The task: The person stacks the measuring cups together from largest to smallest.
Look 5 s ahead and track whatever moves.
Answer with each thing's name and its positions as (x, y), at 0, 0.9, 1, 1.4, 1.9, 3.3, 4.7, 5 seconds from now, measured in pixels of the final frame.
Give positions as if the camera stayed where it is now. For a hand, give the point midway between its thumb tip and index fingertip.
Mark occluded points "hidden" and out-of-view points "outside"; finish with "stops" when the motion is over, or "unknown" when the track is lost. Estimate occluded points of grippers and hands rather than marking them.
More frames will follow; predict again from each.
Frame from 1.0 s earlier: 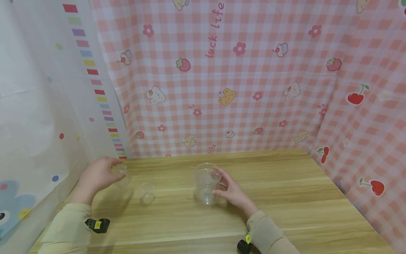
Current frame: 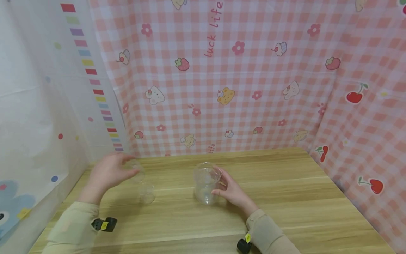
clear plastic measuring cup: (135, 171) (156, 169) (158, 169) (165, 167) (176, 164) (199, 162) (207, 173) (208, 175)
left hand: (140, 162) (159, 162) (160, 161) (167, 161) (176, 156) (200, 156) (209, 167) (210, 169)

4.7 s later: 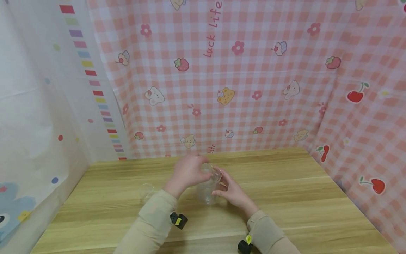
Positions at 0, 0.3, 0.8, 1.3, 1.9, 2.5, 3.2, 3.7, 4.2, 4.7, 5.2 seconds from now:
clear plastic measuring cup: (207, 174) (208, 176) (209, 179) (209, 182) (208, 185) (208, 188) stops
left hand: (209, 167) (210, 169) (211, 172) (211, 174) stops

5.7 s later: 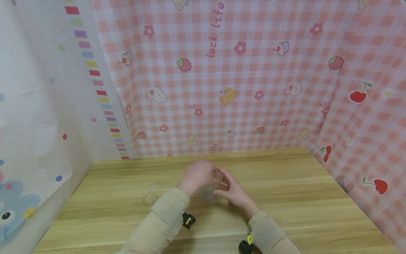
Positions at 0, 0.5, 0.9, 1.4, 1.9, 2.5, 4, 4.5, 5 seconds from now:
left hand: (216, 175) (217, 174) (217, 173) (216, 172) (214, 172) (207, 174) (177, 179) (166, 180) (159, 181)

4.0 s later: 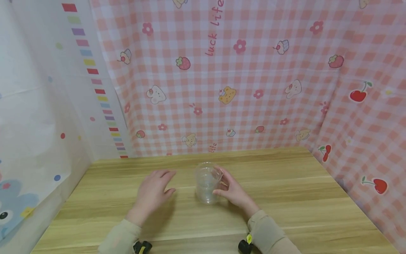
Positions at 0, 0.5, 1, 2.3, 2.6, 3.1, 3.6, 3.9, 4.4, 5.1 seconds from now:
smallest clear measuring cup: (149, 192) (149, 192) (149, 192) (150, 192) (150, 192) (152, 191) (154, 191) (158, 190) (162, 188) (168, 185)
left hand: (176, 178) (165, 179) (158, 180) (154, 184) (154, 184) (155, 185) (159, 185) (162, 184) (167, 183) (173, 179)

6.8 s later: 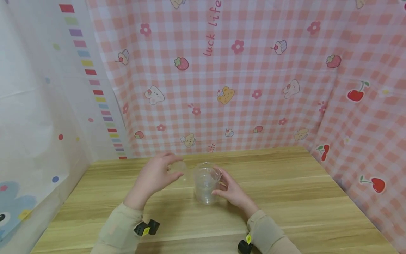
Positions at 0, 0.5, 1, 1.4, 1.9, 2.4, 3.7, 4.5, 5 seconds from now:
smallest clear measuring cup: (180, 171) (187, 166) (196, 163) (201, 165) (204, 169) (206, 172) (208, 179) (209, 181) (208, 183)
left hand: (183, 165) (191, 160) (199, 158) (204, 160) (207, 164) (208, 169) (210, 174) stops

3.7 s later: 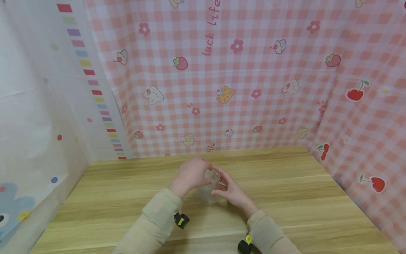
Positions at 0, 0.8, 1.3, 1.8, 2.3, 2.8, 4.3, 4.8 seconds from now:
smallest clear measuring cup: (208, 179) (208, 181) (208, 183) (208, 185) (208, 187) (207, 189) (207, 191) (207, 192)

